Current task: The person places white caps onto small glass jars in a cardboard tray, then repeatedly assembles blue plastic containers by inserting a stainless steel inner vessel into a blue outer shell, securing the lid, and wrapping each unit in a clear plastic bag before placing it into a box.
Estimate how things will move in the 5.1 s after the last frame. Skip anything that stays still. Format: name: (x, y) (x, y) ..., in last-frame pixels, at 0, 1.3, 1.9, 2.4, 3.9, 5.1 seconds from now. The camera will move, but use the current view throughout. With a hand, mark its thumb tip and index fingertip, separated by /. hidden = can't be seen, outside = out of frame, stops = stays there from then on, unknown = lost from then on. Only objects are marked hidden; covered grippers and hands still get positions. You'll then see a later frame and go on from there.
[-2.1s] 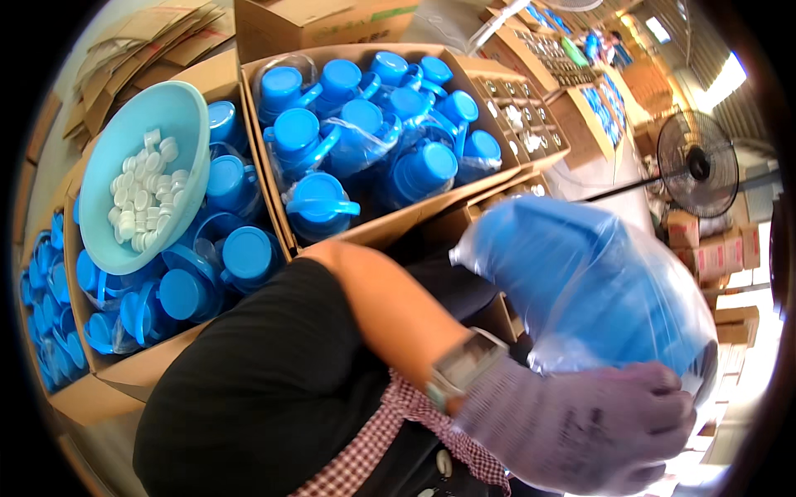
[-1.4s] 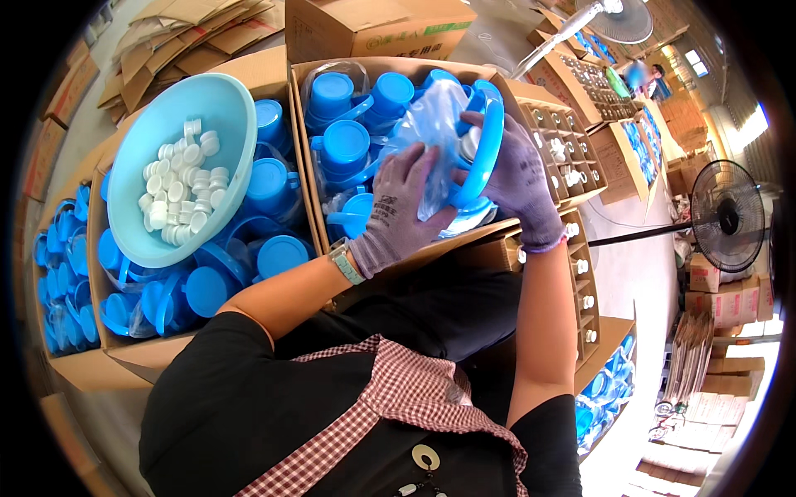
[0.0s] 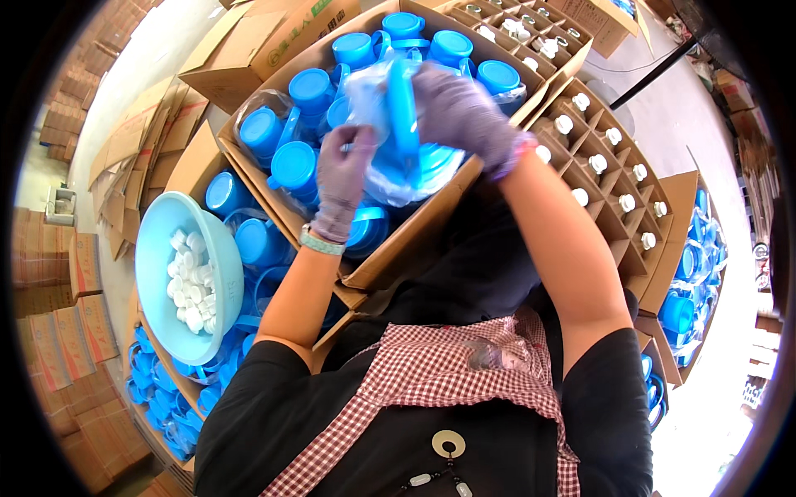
blue thermos in clear plastic bag: (400, 137) (393, 174) (397, 168) stops
blue thermos shell in clear plastic bag: (305, 193) (305, 193) (305, 176) (311, 161) (595, 330) (587, 303)
blue funnel-shaped thermos top: hidden (303, 170) (295, 166) (281, 134) (666, 272) (649, 242)
blue cup lid: (294, 166) (402, 149) stops
left hand: (374, 144)/(367, 135) (402, 158)/(386, 131) (329, 177)/(315, 168) (283, 142)/(286, 149) (590, 330)/(612, 318) (609, 225)/(604, 205)
right hand: (412, 127)/(404, 94) (424, 189)/(422, 156) (416, 194)/(416, 166) (428, 194)/(429, 170) (540, 407)/(534, 398) (628, 314)/(655, 290)

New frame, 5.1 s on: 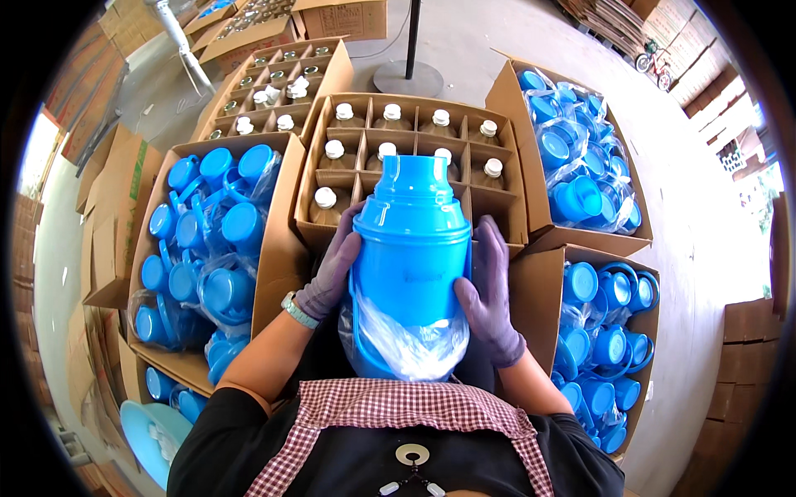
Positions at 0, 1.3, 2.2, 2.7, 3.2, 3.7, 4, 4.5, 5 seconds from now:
blue thermos shell in clear plastic bag: (410, 304) (416, 268) (422, 261) (413, 261) stops
blue funnel-shaped thermos top: (413, 205) (423, 176) (431, 170) (299, 103) (246, 170) (292, 153) (291, 188) (412, 163) (416, 175)
shiny silver inner vessel with white cap: hidden (381, 204) (381, 204) (381, 204) (406, 137) (433, 92) (422, 146) (414, 214) hidden
left hand: (351, 235)/(368, 205) (357, 173)/(375, 186) (384, 222)/(394, 180) (313, 126)/(286, 92) (223, 164)/(230, 141) (278, 119)/(320, 112) (291, 145)/(308, 144) (391, 119)/(425, 136) (391, 138)/(424, 158)
right hand: (455, 284)/(481, 229) (447, 270)/(447, 206) (489, 212)/(474, 193) (394, 175)/(384, 160) (409, 110)/(408, 77) outside (414, 52)/(413, 57) (472, 187)/(469, 191) (431, 122)/(422, 118)

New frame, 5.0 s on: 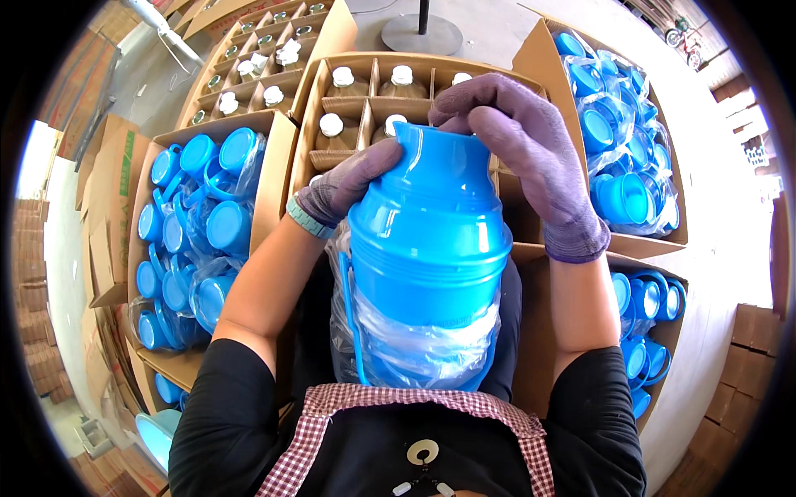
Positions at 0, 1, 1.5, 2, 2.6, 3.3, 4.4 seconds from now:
blue thermos shell in clear plastic bag: (427, 321) (410, 308) (415, 427) (424, 480) (396, 469) (349, 487) (425, 373)
blue funnel-shaped thermos top: (433, 199) (437, 202) (471, 304) (523, 432) (527, 459) outside (480, 223)
left hand: (394, 133)/(445, 149) (403, 182)/(437, 190) (391, 332)/(386, 236) (432, 461)/(392, 346) (450, 485)/(460, 352) (338, 460)/(457, 340) (397, 225)/(434, 197)
right hand: (460, 117)/(443, 102) (394, 356)/(429, 210) (471, 320)/(433, 249) (517, 436)/(526, 360) (563, 466)/(592, 398) outside (498, 315)/(518, 275)

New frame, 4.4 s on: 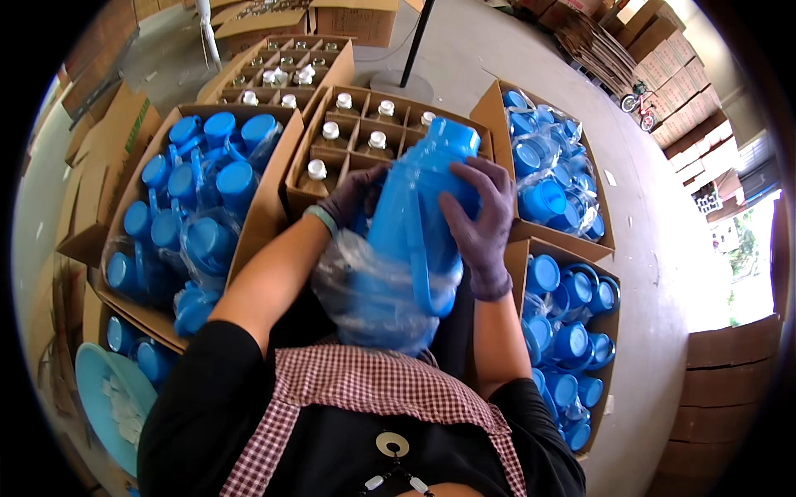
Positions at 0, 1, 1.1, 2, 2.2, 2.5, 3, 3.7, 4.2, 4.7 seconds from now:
blue thermos shell in clear plastic bag: (398, 261) (431, 230) (430, 229) (422, 239) (403, 253) (395, 238) (413, 237) (414, 232) (410, 231) (409, 264)
blue funnel-shaped thermos top: (438, 162) (453, 170) (450, 170) (447, 167) (431, 166) (416, 159) (429, 168) (431, 165) (425, 162) (486, 195)
left hand: (387, 169)/(408, 167) (418, 184)/(409, 170) (413, 175)/(406, 166) (414, 159)/(403, 166) (384, 153)/(390, 162) (371, 157)/(391, 164) (407, 177)/(394, 171) (398, 173)/(391, 168) (407, 157)/(410, 160) (426, 229)/(399, 152)
right hand: (449, 201)/(459, 169) (482, 210)/(478, 200) (480, 208)/(476, 198) (470, 193)/(464, 189) (455, 213)/(471, 190) (428, 205)/(445, 171) (458, 181)/(455, 193) (461, 184)/(457, 194) (422, 152)/(419, 121) (495, 180)/(488, 139)

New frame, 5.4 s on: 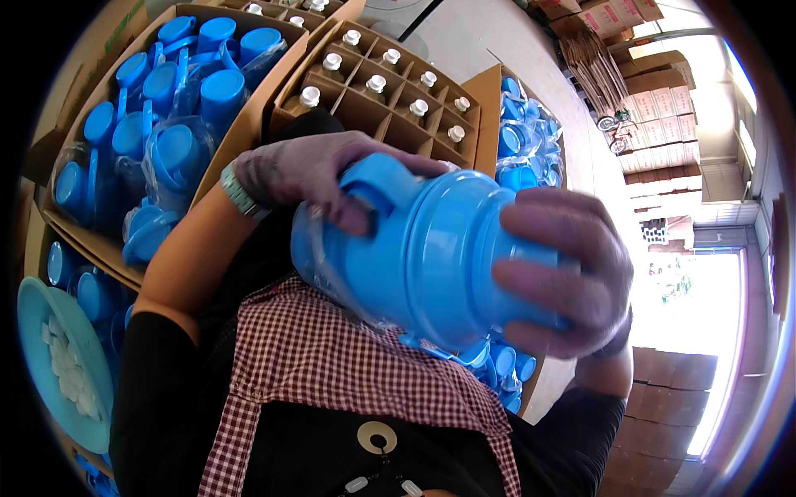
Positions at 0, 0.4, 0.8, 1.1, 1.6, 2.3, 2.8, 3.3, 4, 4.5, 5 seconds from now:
blue thermos shell in clear plastic bag: (367, 248) (367, 250) (369, 242) (394, 242) (418, 238) (386, 173) (393, 155) (386, 171) (111, 124) (73, 191) (91, 195)
blue funnel-shaped thermos top: (479, 258) (471, 250) (464, 240) (492, 200) (487, 233) outside outside outside (219, 47) (55, 154) (64, 151)
shiny silver inner vessel with white cap: hidden hidden hidden hidden (530, 229) hidden hidden outside (284, 9) hidden (52, 129)
left hand: (388, 243)/(451, 168) (385, 240)/(452, 171) (382, 254)/(450, 163) (436, 236)/(443, 160) (392, 257)/(402, 159) (243, 114)/(286, 93) (222, 79)/(299, 65) (235, 92)/(293, 76) (86, 158)/(67, 117) (45, 223)/(41, 205) (54, 204)/(49, 208)
right hand: (523, 277)/(519, 217) (512, 254)/(512, 210) (498, 260)/(508, 198) (518, 193)/(524, 146) (477, 268)/(573, 134) (472, 266)/(494, 258) (438, 229)/(432, 204) (424, 234)/(411, 222) (353, 1)/(290, 12) unknown

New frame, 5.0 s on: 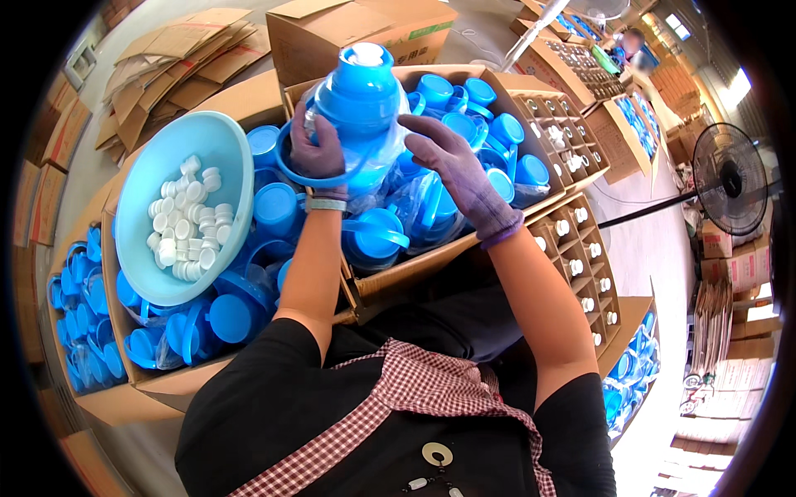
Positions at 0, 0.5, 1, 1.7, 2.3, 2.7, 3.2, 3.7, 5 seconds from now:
blue thermos shell in clear plastic bag: (358, 152) (365, 169) (365, 180) stops
blue funnel-shaped thermos top: (361, 87) (371, 118) (371, 116) (371, 116) (371, 116) hidden hidden hidden hidden
shiny silver inner vessel with white cap: (364, 55) (376, 94) (372, 94) hidden hidden hidden hidden hidden hidden
blue thermos shell in clear plastic bag: (421, 157) (421, 157) (421, 157) (421, 157) (421, 157) (421, 157) (424, 154) (506, 176) (560, 353)
blue cup lid: (424, 144) (424, 144) (424, 144) (424, 144) (395, 133) (394, 176) stops
left hand: (323, 115)/(307, 107) (383, 152)/(373, 147) (397, 155)/(384, 133) (395, 159)/(388, 138) (357, 157)/(372, 105) (419, 149)/(407, 125) (438, 134)/(435, 140) (504, 132)/(495, 132) (632, 318)/(626, 306)
right hand: (410, 137)/(403, 121) (442, 195)/(431, 181) (485, 286)/(482, 262) (482, 287)/(479, 268) (488, 286)/(486, 268) (483, 288)/(482, 267) (487, 292)/(487, 271) (484, 263)/(494, 243) (567, 367)/(574, 347)

